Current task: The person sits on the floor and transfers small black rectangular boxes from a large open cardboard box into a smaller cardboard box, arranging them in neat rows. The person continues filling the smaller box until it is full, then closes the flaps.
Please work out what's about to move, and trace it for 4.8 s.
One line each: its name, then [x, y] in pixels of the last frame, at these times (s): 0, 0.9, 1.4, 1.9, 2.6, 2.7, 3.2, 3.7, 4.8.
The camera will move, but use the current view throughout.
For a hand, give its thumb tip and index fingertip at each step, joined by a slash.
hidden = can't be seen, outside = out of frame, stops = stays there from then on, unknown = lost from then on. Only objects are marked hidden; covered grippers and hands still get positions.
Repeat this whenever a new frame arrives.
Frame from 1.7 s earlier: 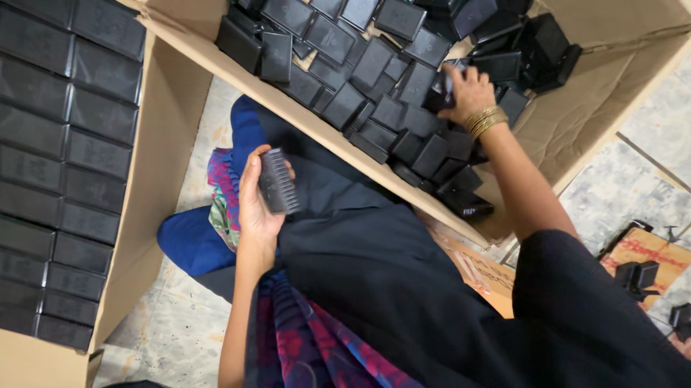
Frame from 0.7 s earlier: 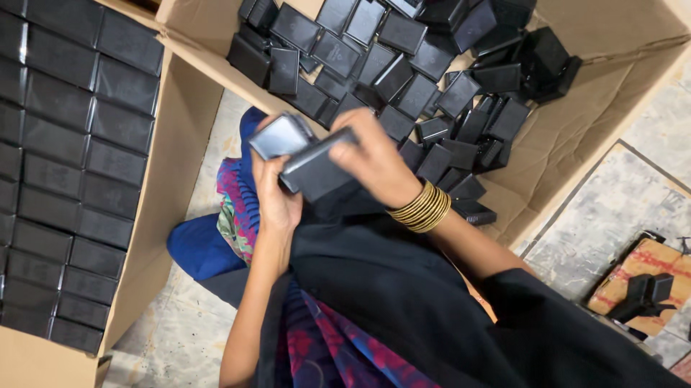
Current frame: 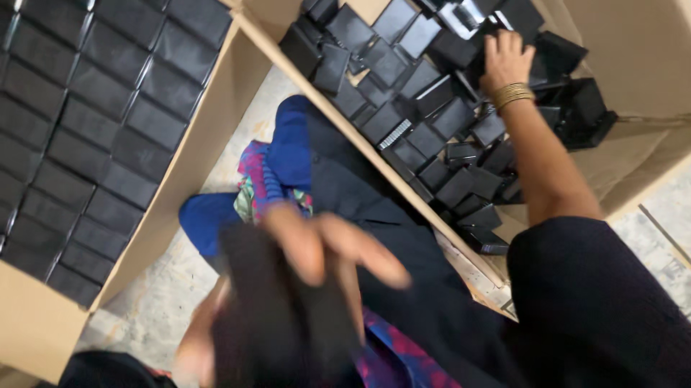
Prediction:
stack of black plastic boxes: [286, 302] [232, 250] [318, 191] [330, 193] [177, 154] outside outside hidden hidden
few black plastic boxes: [480, 59] [461, 55] [304, 160] hidden hidden hidden hidden hidden hidden
left hand: [218, 328]/[327, 250] [211, 286]/[215, 189] [266, 173]/[291, 144] [262, 173]/[291, 136] [206, 239]/[190, 265] [213, 249]/[197, 279] [177, 285]/[161, 304] [180, 283]/[170, 300] [204, 264]/[198, 260]
right hand: [485, 72]/[489, 29] [476, 70]/[462, 41] [338, 212]/[324, 141] [341, 232]/[335, 142] [210, 192]/[141, 96] [13, 168]/outside outside outside [403, 0]/outside

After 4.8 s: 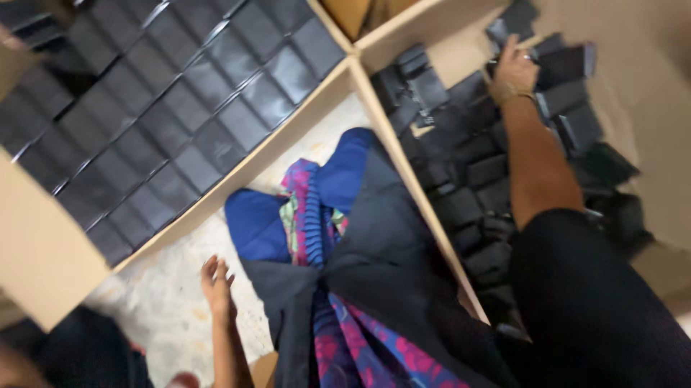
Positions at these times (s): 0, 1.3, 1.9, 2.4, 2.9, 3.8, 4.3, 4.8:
pair of black plastic boxes: hidden [321, 232] [317, 207] [268, 235] [212, 279] [215, 273] [207, 275] [210, 274]
bunch of black plastic boxes: hidden [409, 70] [425, 95] [486, 93] [196, 154] [124, 100] [90, 63] [54, 24]
left hand: [221, 260]/[215, 254] [299, 230]/[312, 203] [288, 198]/[304, 185] [230, 223]/[251, 211] [177, 287]/[183, 272] [187, 282]/[196, 265] stops
right hand: [486, 76]/[514, 22] [403, 87]/[414, 44] [409, 106]/[447, 65] [489, 101]/[477, 80] [213, 173]/[172, 113] [124, 112]/[88, 69] unknown

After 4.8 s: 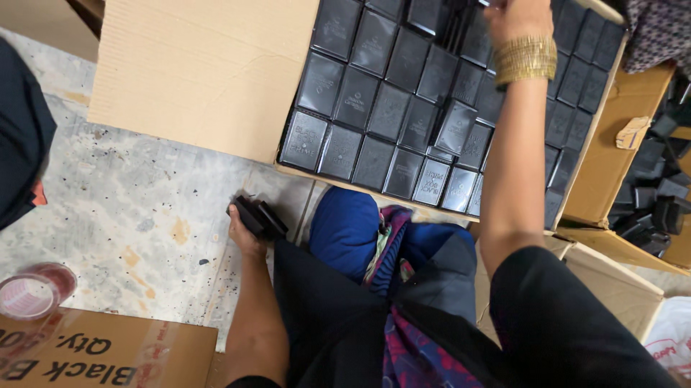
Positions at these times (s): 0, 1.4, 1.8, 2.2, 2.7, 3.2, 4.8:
pair of black plastic boxes: [258, 218] [258, 218] [259, 218] [258, 218] [291, 243] [336, 263] hidden
left hand: [226, 199]/[243, 190] [225, 199]/[241, 190] [224, 197]/[240, 187] [225, 198]/[241, 189] [276, 225]/[287, 218] [326, 251]/[324, 228] [231, 184]/[195, 193]

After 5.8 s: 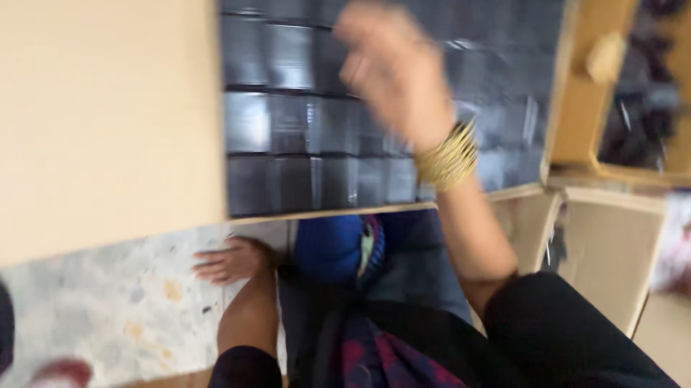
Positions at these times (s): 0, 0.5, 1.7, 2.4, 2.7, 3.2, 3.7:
small stack of black boxes: hidden hidden [496, 208] [468, 261] [432, 254] [445, 251] [474, 259]
bunch of black plastic boxes: hidden hidden hidden hidden [490, 236] [473, 239] [520, 285]
left hand: [213, 237]/[181, 256] [214, 263]/[184, 260] [367, 240]/[360, 225] [478, 250]/[470, 248] [437, 240]/[437, 243] [446, 240]/[443, 227] [459, 235]/[473, 237]

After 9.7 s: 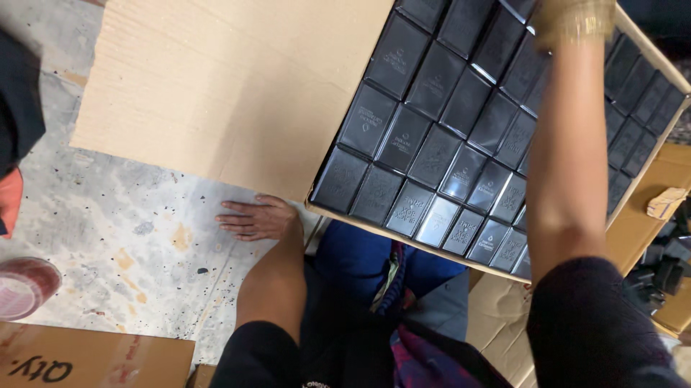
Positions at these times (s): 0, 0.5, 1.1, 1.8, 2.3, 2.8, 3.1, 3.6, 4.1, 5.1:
small stack of black boxes: hidden hidden hidden [465, 323] [458, 325] [494, 361] [447, 339] [455, 203] [461, 202] [461, 202]
few black plastic boxes: hidden hidden hidden hidden hidden hidden [463, 316] [455, 325] [583, 341] hidden
left hand: [251, 194]/[216, 203] [247, 193]/[212, 203] [234, 202]/[206, 189] [326, 245]/[329, 220] [471, 346]/[482, 330] [495, 356]/[486, 328] [438, 317]/[435, 298] [453, 173]/[439, 137] [257, 234]/[217, 233] [235, 209]/[197, 220]

